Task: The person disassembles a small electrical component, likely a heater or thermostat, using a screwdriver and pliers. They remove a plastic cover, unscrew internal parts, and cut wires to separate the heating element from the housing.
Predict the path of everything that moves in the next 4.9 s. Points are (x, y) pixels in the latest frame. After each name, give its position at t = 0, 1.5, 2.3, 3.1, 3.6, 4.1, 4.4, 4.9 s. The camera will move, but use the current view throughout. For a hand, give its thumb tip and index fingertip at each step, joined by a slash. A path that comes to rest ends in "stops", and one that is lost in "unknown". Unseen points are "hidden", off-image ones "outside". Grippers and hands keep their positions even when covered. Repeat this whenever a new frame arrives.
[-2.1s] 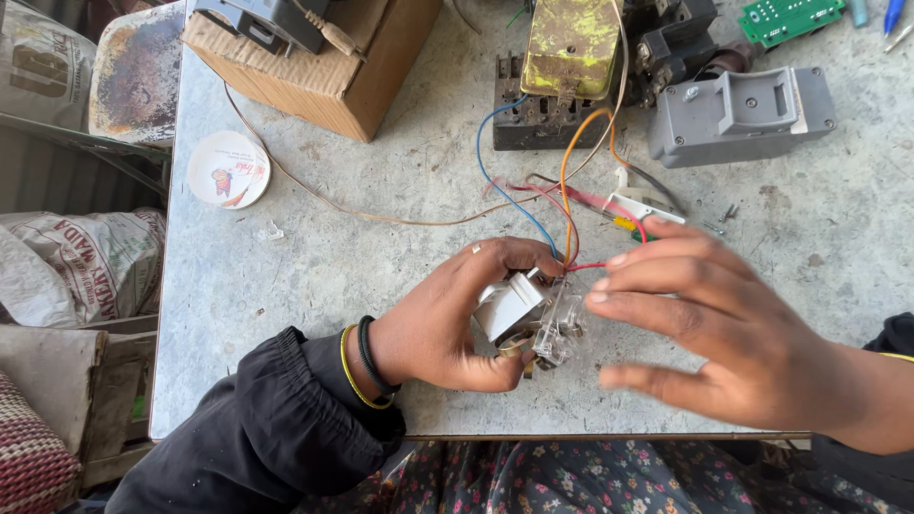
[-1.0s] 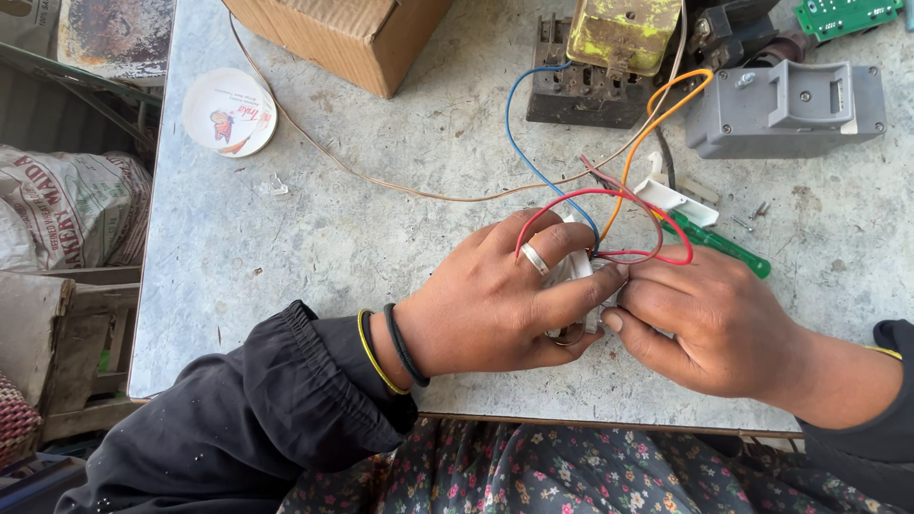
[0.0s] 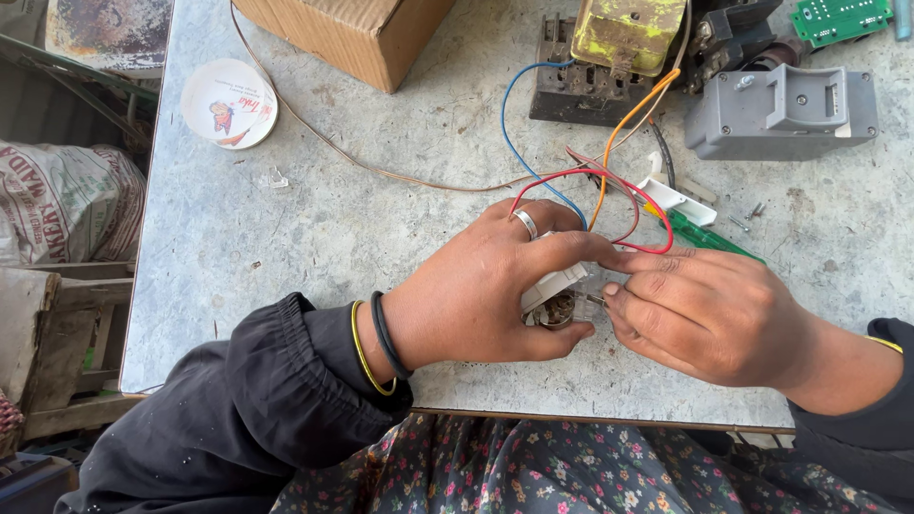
white timer mechanism with coiled spring and wires: (557, 293) (570, 288) (549, 317) (547, 299) (580, 288) (580, 302) (599, 326) (612, 343)
clear plastic cover: (597, 286) (602, 284) (624, 283) (621, 297) (617, 301) (610, 302) (617, 325) (622, 338)
left hand: (580, 338)/(619, 260) (590, 340)/(598, 234) (569, 361)/(611, 268) (550, 367)/(594, 260) (588, 371)/(566, 179) (580, 336)/(582, 242) (574, 329)/(600, 288) (545, 333)/(599, 314)
right hand: (613, 323)/(614, 299) (627, 321)/(625, 255) (666, 315)/(634, 264) (669, 308)/(642, 257) (649, 297)/(627, 260) (654, 316)/(622, 275) (657, 319)/(631, 275) (647, 335)/(623, 289)

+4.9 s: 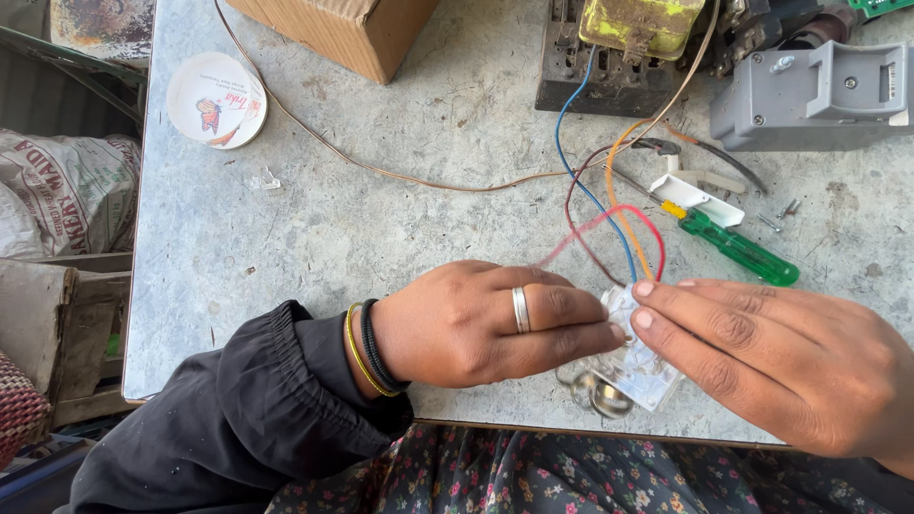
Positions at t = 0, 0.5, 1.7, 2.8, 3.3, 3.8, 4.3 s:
white timer mechanism with coiled spring and wires: (628, 364) (622, 356) (618, 309) (616, 324) (612, 273) (514, 211) (514, 225)
clear plastic cover: (640, 360) (631, 347) (621, 312) (620, 328) (651, 284) (540, 207) (537, 227)
green screwdriver with yellow collar: (708, 231) (708, 231) (708, 231) (708, 231) (708, 231) (708, 221) (802, 205)
left hand: (555, 351)/(615, 334) (588, 344)/(598, 316) (583, 323)/(573, 300) (580, 319)/(559, 312) (610, 360)/(622, 212) (491, 230)/(509, 112) (488, 207)/(533, 136)
right hand: (666, 355)/(641, 306) (690, 355)/(647, 301) (586, 372)/(611, 264) (590, 377)/(609, 280) (644, 351)/(671, 227) (706, 270)/(733, 216) (773, 223)/(781, 172)

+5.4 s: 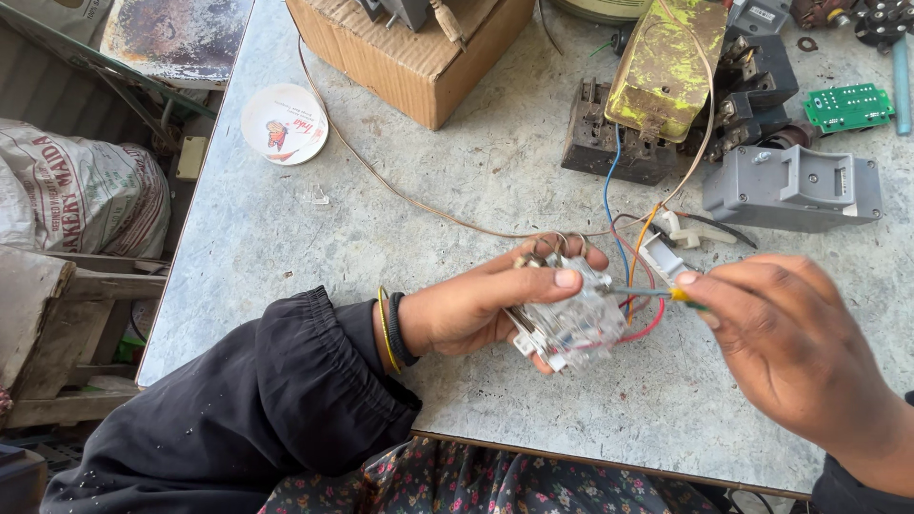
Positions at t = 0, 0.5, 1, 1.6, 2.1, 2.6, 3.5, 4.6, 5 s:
white timer mechanism with coiled spring and wires: (564, 311) (580, 277) (588, 278) (581, 262) (579, 254) (588, 270) (570, 256) (607, 313) (612, 322)
clear plastic cover: (578, 317) (600, 289) (614, 290) (604, 273) (609, 263) (616, 284) (601, 261) (642, 321) (660, 332)
green screwdriver with yellow collar: (680, 296) (678, 289) (668, 306) (661, 329) (703, 314) (698, 323) (713, 301) (673, 322) (690, 325)
left hand: (565, 275)/(600, 262) (589, 333)/(603, 228) (608, 339)/(601, 225) (605, 313)/(593, 202) (586, 299)/(597, 199) (602, 341)/(600, 215) (594, 315)/(586, 214) (626, 380)/(624, 286) (627, 375)/(634, 277)
right hand: (703, 327)/(683, 280) (692, 316)/(682, 276) (666, 322)/(665, 315) (684, 298)/(671, 365) (730, 296)/(685, 341) (646, 353)/(671, 302) (674, 319)/(695, 284) (629, 371)/(657, 284) (656, 375)/(651, 291)

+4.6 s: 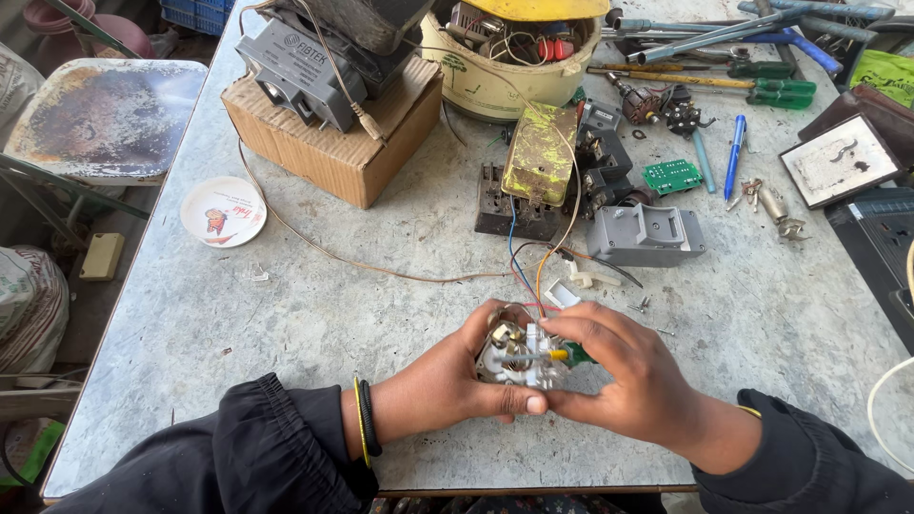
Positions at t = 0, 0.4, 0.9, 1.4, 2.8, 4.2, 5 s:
white timer mechanism with coiled spring and wires: (517, 354) (520, 360) (516, 358) (517, 375) (518, 391) (513, 378) (479, 306)
clear plastic cover: (544, 357) (557, 363) (549, 348) (559, 348) (564, 370) (545, 368) (501, 299)
green screwdriver with yellow collar: (566, 354) (578, 355) (565, 349) (587, 345) (613, 409) (585, 401) (562, 356)
left hand: (535, 407)/(529, 331) (535, 401)/(534, 322) (536, 365)/(521, 319) (531, 394)/(539, 328) (513, 415)/(546, 345) (518, 412)/(526, 344) (507, 351)/(476, 248)
right hand: (541, 402)/(549, 325) (561, 402)/(545, 330) (560, 373)/(556, 326) (585, 361)/(571, 327) (593, 387)/(581, 350) (581, 370)/(570, 359) (573, 378)/(555, 357)

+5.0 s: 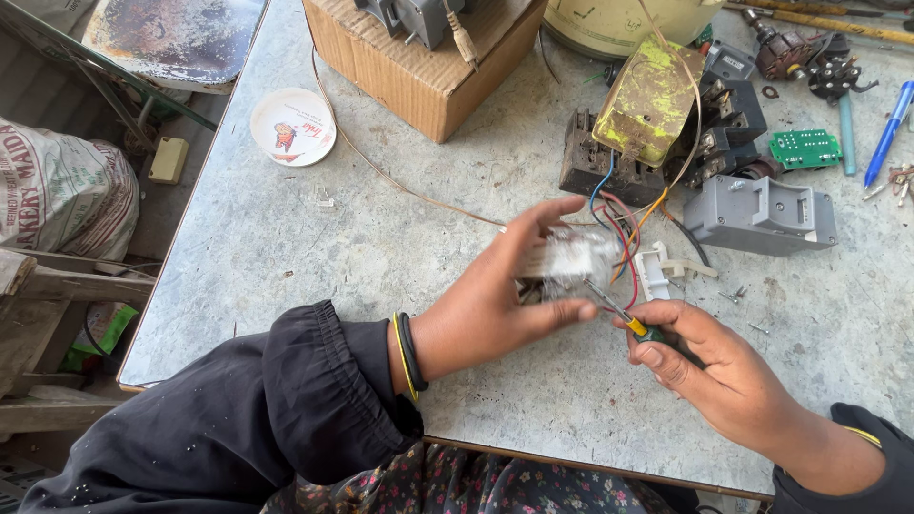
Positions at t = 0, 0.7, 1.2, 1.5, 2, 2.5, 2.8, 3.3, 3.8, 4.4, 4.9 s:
white timer mechanism with coiled spring and wires: (568, 264) (592, 263) (595, 321) (588, 313) (595, 359) (574, 271) (589, 326) (574, 302) (585, 306) (573, 294) (571, 278)
clear plastic cover: (597, 260) (611, 260) (614, 310) (606, 299) (617, 349) (588, 261) (607, 335) (591, 304) (602, 309) (591, 296) (588, 276)
green screwdriver with yellow collar: (638, 328) (628, 311) (624, 359) (617, 342) (624, 399) (628, 304) (747, 212) (663, 314) (631, 319) (591, 314) (688, 281)
left hand: (594, 318)/(577, 197) (596, 326)/(602, 206) (602, 369)/(636, 275) (608, 354)/(617, 269) (605, 419)/(638, 330) (606, 310)/(576, 234) (623, 374)/(618, 290) (600, 358)/(606, 259) (605, 356)/(618, 262) (598, 360)/(603, 255) (595, 331)/(594, 235)
right hand: (649, 355)/(628, 328) (656, 330)/(621, 314) (649, 384)/(631, 352) (643, 359)/(627, 330) (649, 420)/(632, 453) (634, 326)/(617, 340) (742, 228)/(722, 250) (631, 339)/(632, 309) (618, 338)/(620, 313) (630, 328)/(618, 316) (627, 327)/(637, 292)

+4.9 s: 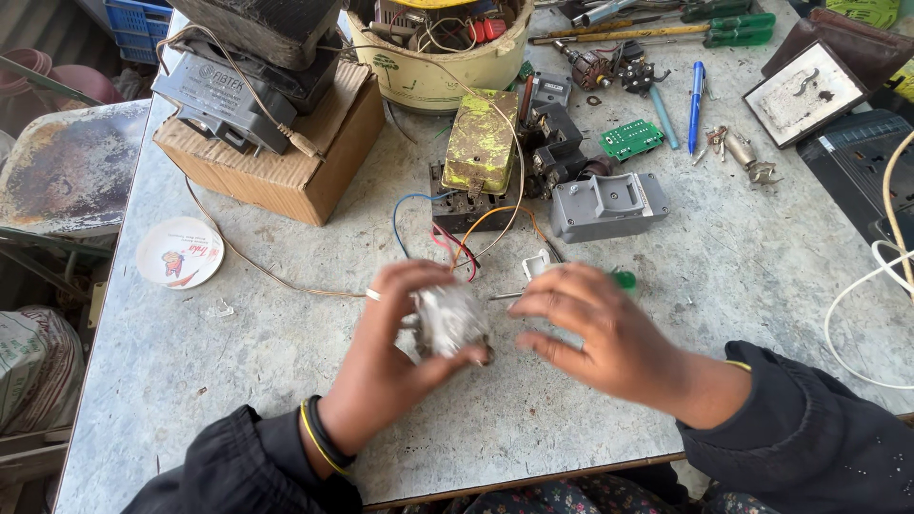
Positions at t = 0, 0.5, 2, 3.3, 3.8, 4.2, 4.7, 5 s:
white timer mechanism with coiled spring and wires: (446, 323) (464, 345) (447, 307) (401, 270) (389, 275) (375, 299) (391, 355) (404, 353)
clear plastic cover: (460, 317) (488, 355) (458, 301) (413, 261) (394, 253) (392, 281) (413, 337) (426, 335)
metal pliers: hidden hidden hidden outside (551, 231) (519, 300) (520, 354) (522, 352)
left hand: (483, 362)/(451, 281) (487, 376)/(493, 315) (470, 343)/(445, 266) (424, 287)/(398, 224) (369, 265)/(388, 226) (349, 271)/(400, 243) (377, 319)/(437, 305) (391, 301)/(451, 309)
right hand: (516, 348)/(516, 315) (510, 359)/(511, 340) (649, 66)/(643, 61) outside (626, 238)/(575, 293) (578, 326)/(551, 335) (569, 371)/(549, 379) (568, 373)/(546, 381)

